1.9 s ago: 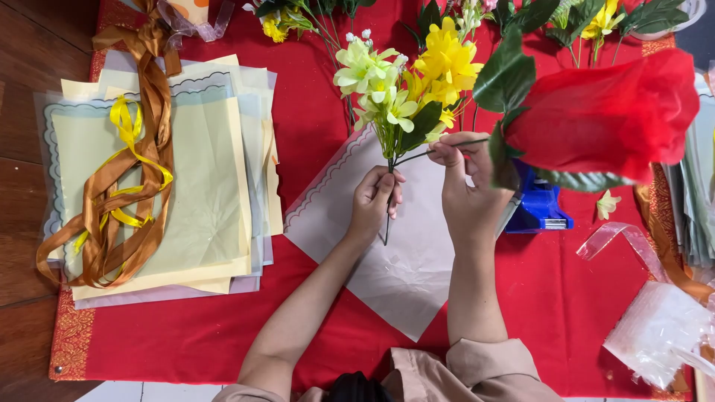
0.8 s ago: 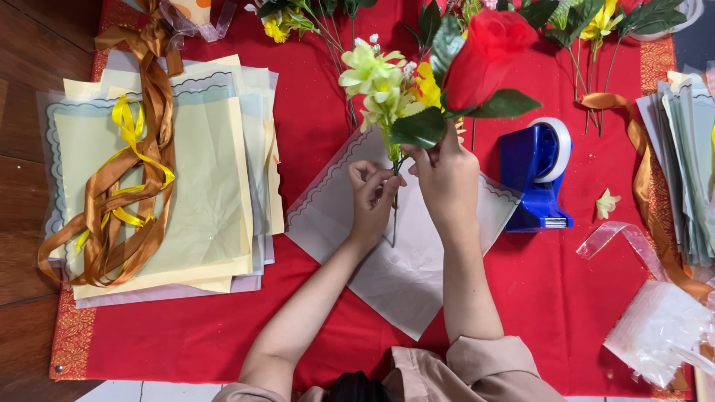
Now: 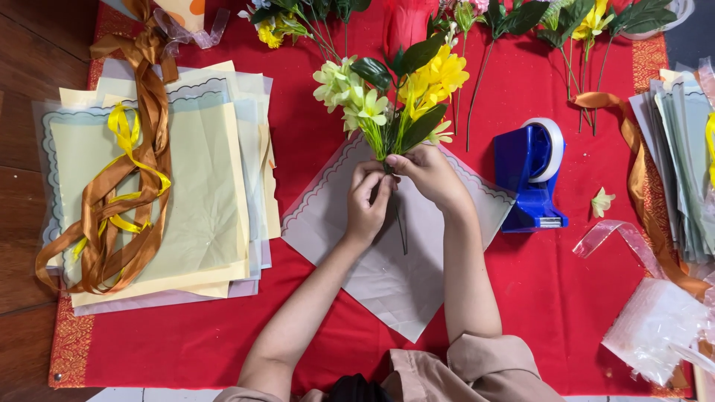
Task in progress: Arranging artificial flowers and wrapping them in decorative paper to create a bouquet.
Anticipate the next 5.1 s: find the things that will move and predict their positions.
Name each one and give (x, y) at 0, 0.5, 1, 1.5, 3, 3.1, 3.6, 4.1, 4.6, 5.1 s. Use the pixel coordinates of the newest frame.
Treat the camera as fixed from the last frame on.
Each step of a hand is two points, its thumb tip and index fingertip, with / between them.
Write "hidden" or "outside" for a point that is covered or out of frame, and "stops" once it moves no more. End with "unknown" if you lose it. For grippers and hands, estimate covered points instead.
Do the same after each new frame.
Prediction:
bouquet of artificial flowers: (397, 100) (395, 103) (420, 116) (486, 180) (391, 102) (390, 100) (409, 97) (380, 98) (386, 98) (406, 96)
red artificial rose: (409, 33) (406, 34) (451, 41) (535, 134) (383, 63) (383, 64) (385, 72) stops
white baby's breath sprig: hidden hidden hidden hidden hidden hidden hidden (320, 87) (336, 93) hidden
left hand: (390, 175)/(395, 191) (386, 178)/(392, 198) (401, 192)/(402, 207) (424, 232)/(423, 227) (380, 175)/(393, 181) (386, 176)/(399, 183) (359, 162)/(366, 150) (376, 169)/(379, 166) (382, 169)/(381, 174) (368, 159)/(376, 155)
right hand: (395, 161)/(388, 163) (390, 176)/(391, 164) (469, 123)/(491, 87) (582, 121)/(568, 101) (389, 151)/(388, 154) (389, 146)/(388, 148) (389, 151)/(390, 146) (376, 160)/(383, 154) (377, 159)/(383, 158) (380, 148)/(389, 145)

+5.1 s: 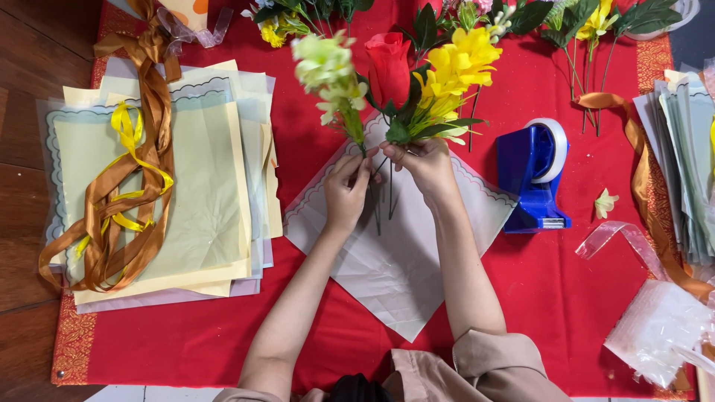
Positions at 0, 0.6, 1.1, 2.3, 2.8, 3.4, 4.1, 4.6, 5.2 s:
bouquet of artificial flowers: (408, 95) (415, 95) (410, 93) (400, 91) (405, 91) (403, 90) (388, 89) (372, 91) (368, 90)
red artificial rose: (389, 73) (405, 76) (424, 81) (412, 82) (423, 82) (417, 79) (418, 64) (403, 61) (373, 66)
white baby's breath sprig: hidden hidden hidden (330, 135) (338, 122) (343, 115) (345, 104) (329, 83) (329, 88)
left hand: (369, 158)/(377, 154) (392, 175)/(386, 151) (382, 170)/(382, 155) (358, 149)/(359, 147) (366, 154)/(365, 150) (382, 162)/(382, 154) (375, 160)/(387, 180) (369, 158)/(374, 174) (371, 160)/(377, 170)
right hand: (381, 148)/(390, 144) (382, 149)/(391, 150) (378, 154)/(389, 146) (367, 153)/(374, 143) (376, 154)/(383, 147) (377, 156)/(384, 151) (376, 149)/(385, 138) (371, 161)/(376, 132) (372, 156)/(382, 152)

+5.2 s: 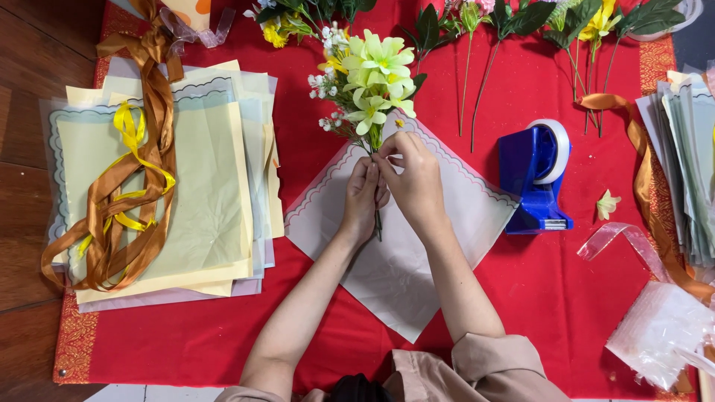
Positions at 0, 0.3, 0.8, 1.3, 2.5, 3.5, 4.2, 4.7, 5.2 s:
bouquet of artificial flowers: (372, 92) (348, 98) (346, 100) (348, 99) (337, 97) (346, 94) (339, 92) (361, 97) (362, 98)
red artificial rose: (377, 68) (362, 70) (338, 73) (351, 67) (371, 56) (400, 71) (481, 64) (389, 75) (383, 68)
white baby's breath sprig: (333, 89) (344, 102) (381, 95) (393, 90) (475, 71) (450, 80) (560, 78) (432, 83) (431, 75)
left hand: (374, 161)/(379, 171) (370, 165)/(377, 171) (370, 165)/(374, 174) (378, 162)/(380, 173) (363, 160)/(369, 172) (365, 165)/(375, 151) (370, 158)/(386, 160) (382, 166)/(396, 182) (370, 166)/(367, 195)
right hand: (376, 157)/(385, 153) (362, 164)/(379, 154) (373, 160)/(380, 154) (368, 163)/(385, 152) (454, 119)/(451, 117) (378, 152)/(410, 130) (421, 139)/(452, 133) (386, 152)/(414, 123) (385, 162)/(402, 122)

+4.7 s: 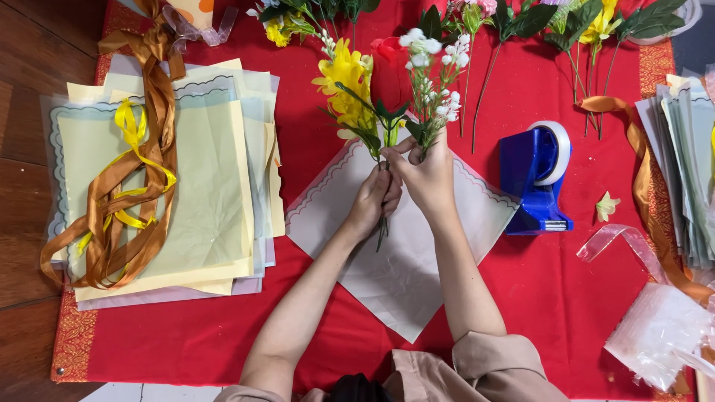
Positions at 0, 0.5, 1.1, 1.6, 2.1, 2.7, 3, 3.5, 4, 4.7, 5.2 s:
bouquet of artificial flowers: (363, 98) (364, 99) (374, 102) (361, 100) (381, 100) (382, 99) (384, 103) (397, 125) (395, 148) (410, 147) (414, 148)
red artificial rose: (391, 76) (384, 70) (375, 71) (343, 73) (374, 76) (374, 79) (360, 75) (382, 97) (401, 122) (425, 128) (424, 124)
white baby's breath sprig: (433, 84) (432, 77) (433, 85) (440, 75) (428, 86) (420, 79) (410, 85) (429, 102) (434, 123) (456, 127) (457, 130)
left hand: (383, 167)/(398, 183) (372, 167)/(368, 196) (377, 165)/(382, 178) (366, 161)/(375, 173) (383, 163)/(392, 174) (386, 169)/(396, 183) (382, 169)/(392, 185) (397, 190)/(401, 203) (394, 210)/(399, 225) (399, 211)/(403, 229) (402, 213)/(411, 221)
right hand: (388, 153)/(416, 123) (386, 162)/(403, 123) (381, 156)/(389, 130) (434, 131)/(433, 108) (386, 157)/(412, 138) (378, 160)/(406, 132) (378, 151)/(403, 131) (397, 187)/(418, 147) (399, 200)/(407, 182) (405, 205)/(404, 207) (408, 201)/(406, 202)

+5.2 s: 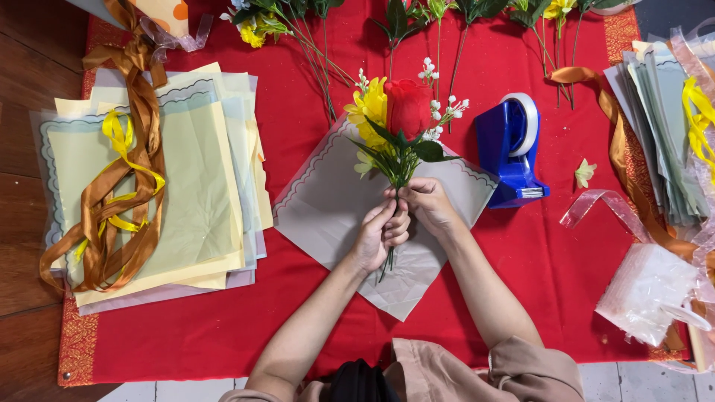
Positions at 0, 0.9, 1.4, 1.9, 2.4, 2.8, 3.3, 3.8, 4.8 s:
bouquet of artificial flowers: (400, 134) (403, 132) (405, 134) (379, 124) (377, 123) (379, 122) (380, 126) (379, 125) (390, 126)
red artificial rose: (408, 109) (402, 106) (403, 108) (367, 99) (364, 99) (365, 98) (367, 99) (368, 100) (391, 100)
white baby's breath sprig: (440, 112) (442, 111) (444, 112) (408, 96) (405, 96) (405, 97) (406, 99) (408, 101) (429, 99)
left hand: (393, 199)/(403, 207) (391, 198)/(395, 209) (395, 201)/(400, 212) (377, 190)/(381, 200) (377, 192)/(381, 203) (378, 191)/(382, 202) (379, 191)/(384, 201) (380, 193)/(383, 204) (388, 193)/(394, 200)
right hand: (399, 187)/(398, 188) (397, 188)/(394, 185) (400, 187)/(395, 188) (476, 158)/(463, 164) (532, 170)/(524, 182) (538, 162)/(538, 169) (535, 203)/(536, 213) (538, 209)/(536, 219) (386, 193)/(392, 174)

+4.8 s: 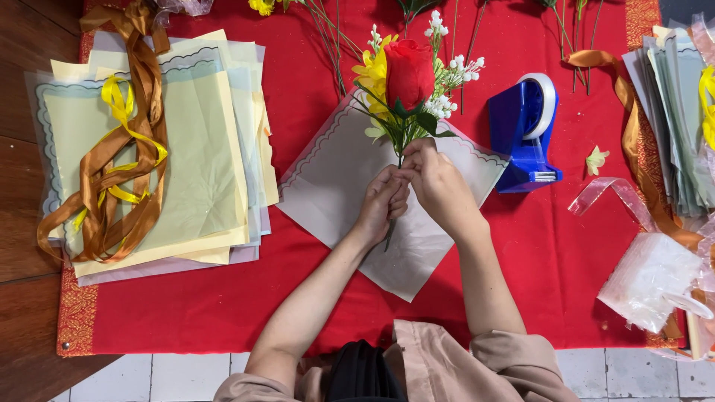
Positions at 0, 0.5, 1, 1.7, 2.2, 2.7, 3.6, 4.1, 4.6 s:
bouquet of artificial flowers: (407, 103) (411, 101) (413, 100) (410, 104) (429, 120) (430, 122) (420, 112) (441, 119) (436, 115)
red artificial rose: (409, 75) (420, 75) (423, 76) (404, 76) (401, 85) (394, 83) hidden hidden hidden
white baby's breath sprig: (449, 76) (458, 77) (458, 76) (449, 82) (441, 92) (429, 89) (386, 79) (406, 85) (401, 78)
left hand: (400, 174)/(405, 181) (403, 171)/(410, 181) (404, 172)/(412, 185) (398, 174)/(406, 189) (403, 192)/(398, 208) (402, 192)/(397, 206) (399, 180)/(391, 199) (409, 188)/(400, 206) (405, 183)/(395, 203)
right hand: (399, 173)/(407, 154) (399, 168)/(419, 156) (401, 166)/(427, 148) (409, 172)/(412, 168) (410, 188)/(395, 152) (407, 189)/(411, 165) (406, 173)/(402, 160) (428, 197)/(408, 162) (421, 174)/(417, 158)

